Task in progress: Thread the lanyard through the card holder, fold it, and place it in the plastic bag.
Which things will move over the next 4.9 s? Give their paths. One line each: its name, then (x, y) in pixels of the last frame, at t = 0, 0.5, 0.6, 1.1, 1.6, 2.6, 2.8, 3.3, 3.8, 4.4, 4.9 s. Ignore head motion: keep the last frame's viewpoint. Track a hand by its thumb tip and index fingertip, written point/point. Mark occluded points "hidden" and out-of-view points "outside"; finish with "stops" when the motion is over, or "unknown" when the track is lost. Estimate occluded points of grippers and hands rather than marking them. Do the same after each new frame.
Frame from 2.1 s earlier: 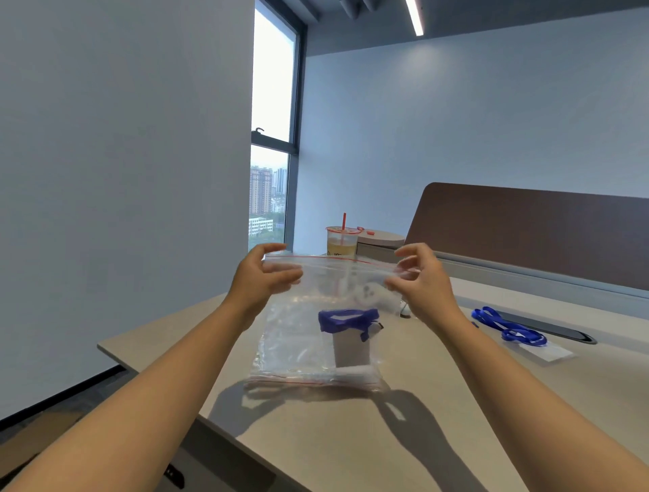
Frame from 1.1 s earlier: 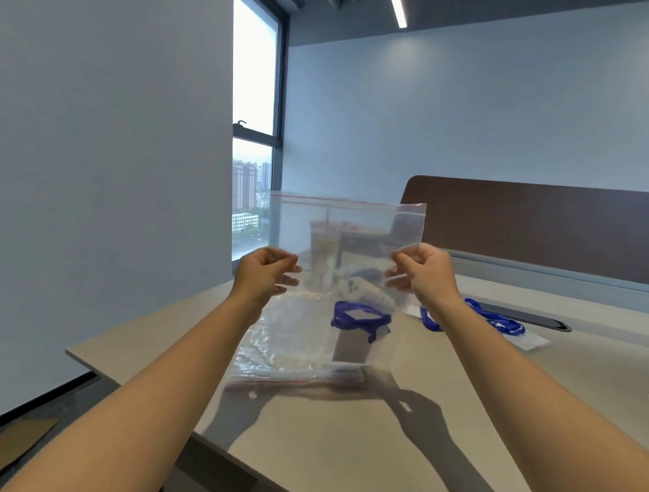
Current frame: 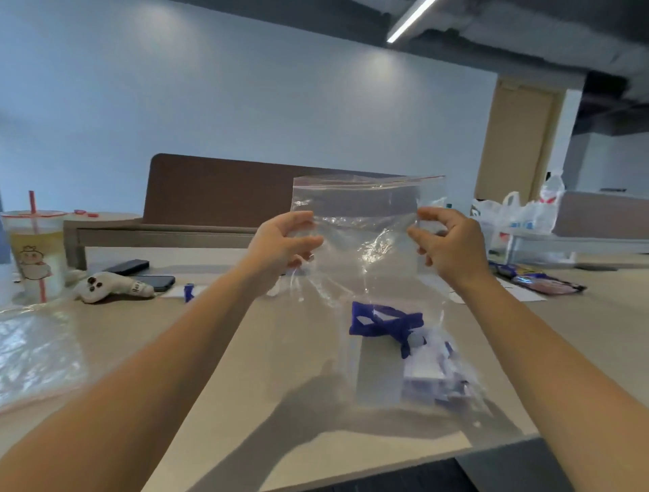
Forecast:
clear zip bag: (365, 294) (393, 346) (394, 360) (387, 380) (402, 364) (395, 334) stops
clear card holder with white card: (381, 367) (419, 377) (420, 382) (425, 382) (421, 368) hidden hidden hidden hidden hidden hidden
blue lanyard: (385, 323) (414, 336) (413, 340) (411, 346) (409, 335) hidden hidden hidden hidden hidden hidden
clear card holder with white card: (180, 292) (180, 292) (180, 292) (180, 292) (180, 292) (188, 292) (211, 301) (205, 309) (190, 307) (185, 316) (182, 309)
blue lanyard: (190, 292) (190, 292) (190, 292) (190, 292) (190, 292) (204, 299) (227, 303) (229, 304) (237, 303) (264, 294) (270, 297)
left hand: (319, 239)/(314, 214) (362, 281)/(356, 259) (360, 292)/(355, 270) (359, 318)/(348, 309) (284, 325)/(280, 306) (195, 323)/(179, 308) (197, 319)/(180, 303) (209, 315)/(189, 314) (201, 315)/(180, 302) (193, 324)/(178, 293) (193, 310)/(169, 288)
right hand: (408, 220)/(416, 200) (408, 277)/(421, 260) (408, 290)/(418, 276) (402, 323)/(408, 313) (365, 299)/(367, 289) (196, 303)/(203, 302) (215, 304)/(235, 303) (233, 292)/(233, 297) (222, 301)/(227, 298) (225, 302)/(227, 301) (224, 301)/(228, 304)

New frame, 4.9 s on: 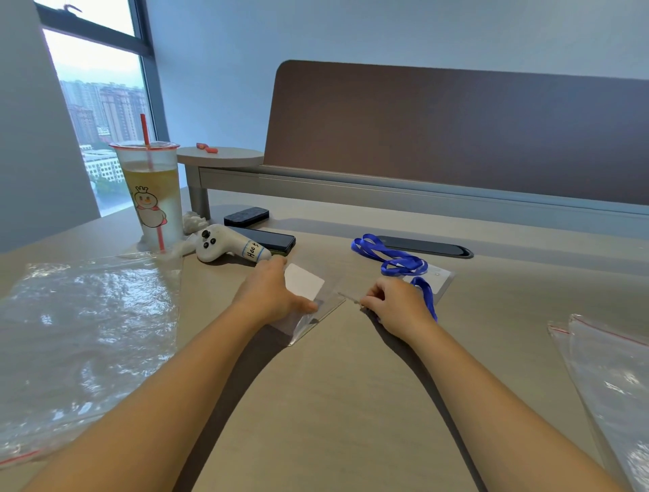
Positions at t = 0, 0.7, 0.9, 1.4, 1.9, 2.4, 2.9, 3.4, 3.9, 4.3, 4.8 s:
clear card holder with white card: (302, 294) (309, 341) (305, 345) (291, 346) (242, 330) (224, 368) (251, 403) (238, 359) (216, 330) (216, 361) (245, 406)
blue lanyard: (426, 296) (439, 346) (442, 348) (432, 353) (316, 337) (311, 350) (310, 366) (348, 343) (308, 322) (294, 348) (314, 402)
left hand: (317, 302)/(288, 261) (300, 316)/(290, 301) (309, 306)/(294, 301) (283, 284)/(281, 307) (235, 270)/(241, 288) (260, 315)/(261, 328) (297, 371)/(301, 361) (268, 308)/(278, 289) (228, 268)/(240, 256) (246, 302)/(266, 282) (287, 371)/(311, 354)
right hand: (360, 293)/(363, 295) (346, 295)/(346, 286) (337, 299)/(352, 273) (317, 314)/(317, 309) (322, 350)/(311, 353) (318, 315)/(304, 315) (298, 296)/(289, 297) (296, 295)/(291, 299) (302, 324)/(297, 337) (306, 355)/(292, 364) (302, 304)/(300, 315)

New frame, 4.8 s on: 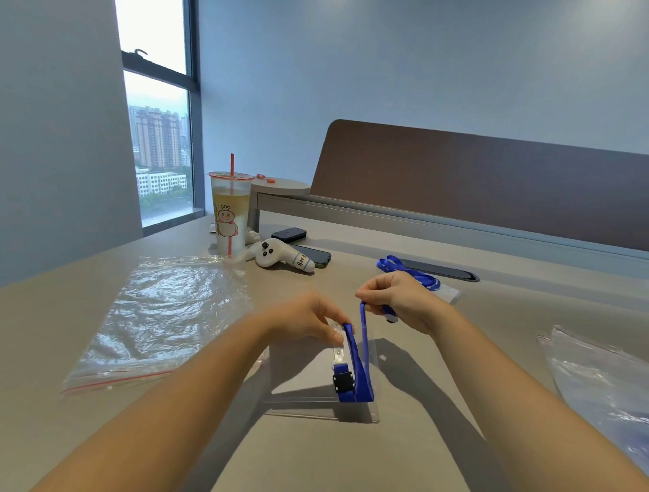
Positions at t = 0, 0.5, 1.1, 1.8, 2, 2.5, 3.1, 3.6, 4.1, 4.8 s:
clear card holder with white card: (309, 363) (305, 324) (308, 309) (279, 315) (273, 302) (217, 309) (225, 301) (211, 308) (204, 303) (222, 308)
blue lanyard: (360, 360) (344, 297) (345, 281) (318, 292) (317, 291) (263, 300) (272, 294) (253, 293) (207, 262) (192, 267)
clear zip bag: (170, 317) (170, 317) (170, 317) (170, 317) (170, 317) (178, 320) (176, 322) (174, 326) stops
left hand: (344, 336)/(358, 329) (327, 278)/(323, 272) (325, 264)/(327, 261) (300, 271)/(291, 282) (231, 306)/(223, 294) (110, 370)/(117, 357) (112, 358)/(127, 344) (132, 327)/(129, 310) (139, 281)/(140, 255) (153, 258)/(158, 241)
right hand: (355, 293)/(353, 300) (350, 292)/(346, 296) (338, 292)/(356, 295) (309, 313)/(311, 301) (303, 308)/(304, 298) (249, 315)/(253, 304) (256, 309)/(261, 299) (245, 306)/(241, 287) (217, 272)/(214, 234) (204, 257)/(208, 231)

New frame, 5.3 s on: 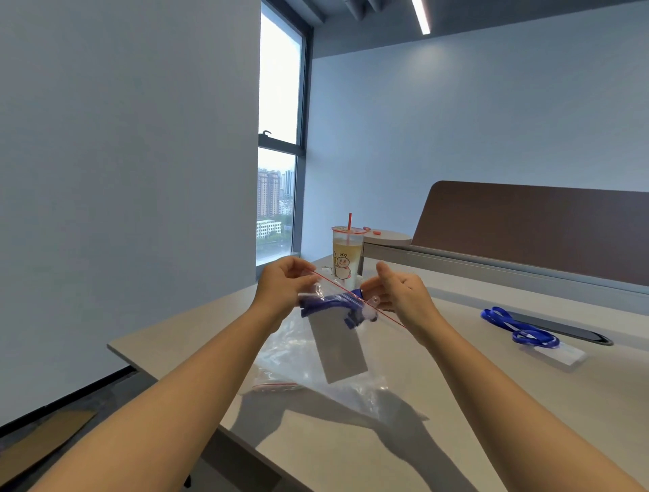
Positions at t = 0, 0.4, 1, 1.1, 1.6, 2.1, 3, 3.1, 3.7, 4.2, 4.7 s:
clear card holder with white card: (338, 345) (331, 353) (333, 344) (334, 343) (341, 341) (456, 413) outside outside outside outside hidden
blue lanyard: (335, 304) (334, 322) (335, 315) (335, 315) (341, 313) (482, 370) outside outside outside outside outside
clear zip bag: (330, 347) (318, 333) (320, 311) (321, 314) (331, 296) (435, 312) outside outside outside outside outside
left hand: (315, 274)/(316, 268) (300, 259)/(302, 254) (284, 277)/(281, 270) (286, 289)/(286, 290) (289, 254)/(289, 261) (380, 222)/(353, 182) outside outside outside (635, 428)/(616, 391) (430, 386)/(404, 357)
right hand: (372, 262)/(355, 287) (349, 309)/(354, 299) (375, 269)/(386, 248) (372, 268)/(392, 252) (386, 270)/(379, 274) (516, 235)/(553, 190) outside outside outside outside (501, 401)/(511, 379)

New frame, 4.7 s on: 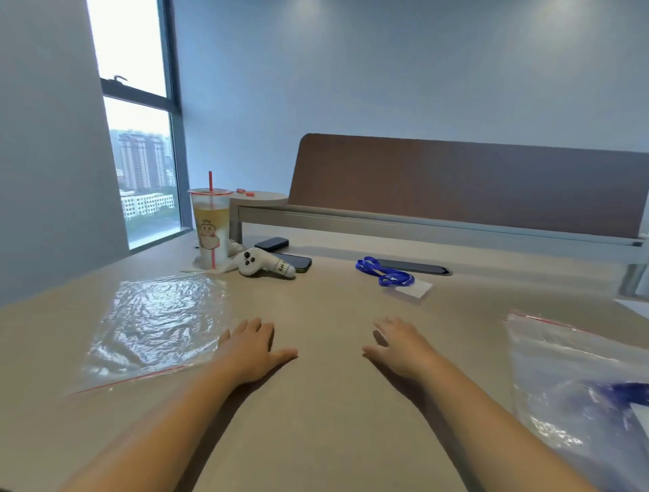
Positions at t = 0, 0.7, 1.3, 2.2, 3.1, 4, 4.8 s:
clear card holder with white card: (412, 289) (416, 287) (377, 316) (383, 319) (362, 322) (341, 325) (344, 312)
blue lanyard: (384, 272) (384, 272) (367, 295) (348, 295) (340, 309) (357, 309) (350, 284)
left hand: (297, 346)/(275, 322) (349, 316)/(335, 294) (362, 323)/(366, 307) (384, 342)/(383, 318) (378, 350)/(340, 323) (345, 337)/(320, 301) (346, 327)/(325, 283)
right hand: (361, 345)/(372, 321) (380, 292)/(388, 291) (374, 318)/(365, 321) (401, 309)/(397, 313) (407, 310)/(398, 305) (393, 319)/(384, 317) (369, 297)/(370, 291)

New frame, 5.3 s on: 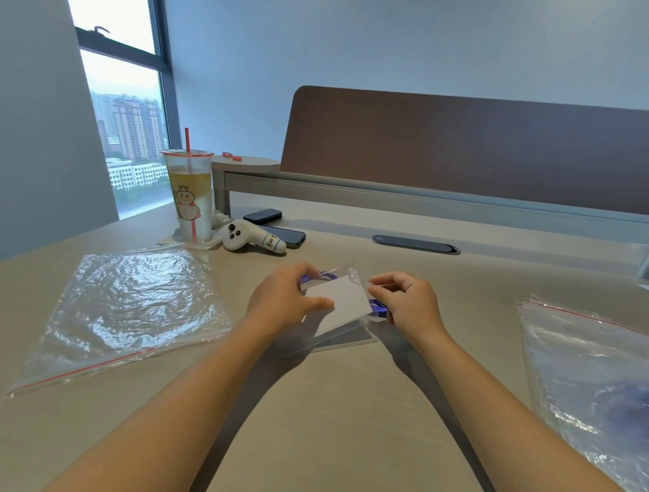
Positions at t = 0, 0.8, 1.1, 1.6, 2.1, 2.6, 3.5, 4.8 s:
clear card holder with white card: (338, 302) (338, 296) (339, 290) (333, 285) (285, 279) (283, 323) (284, 294) (281, 330)
blue lanyard: (375, 307) (377, 310) (372, 310) (366, 308) (328, 303) (340, 306) (344, 285) (317, 310)
left hand: (336, 296)/(321, 269) (337, 284)/(320, 272) (335, 269)/(320, 275) (329, 254)/(328, 267) (284, 247)/(282, 262) (302, 290)/(297, 299) (294, 258)/(302, 240) (300, 284)/(321, 278)
right hand: (368, 281)/(365, 279) (367, 272)/(377, 265) (353, 272)/(363, 291) (345, 276)/(353, 277) (338, 302)/(335, 311) (337, 287)/(342, 290) (319, 269)/(320, 272) (324, 267)/(324, 274)

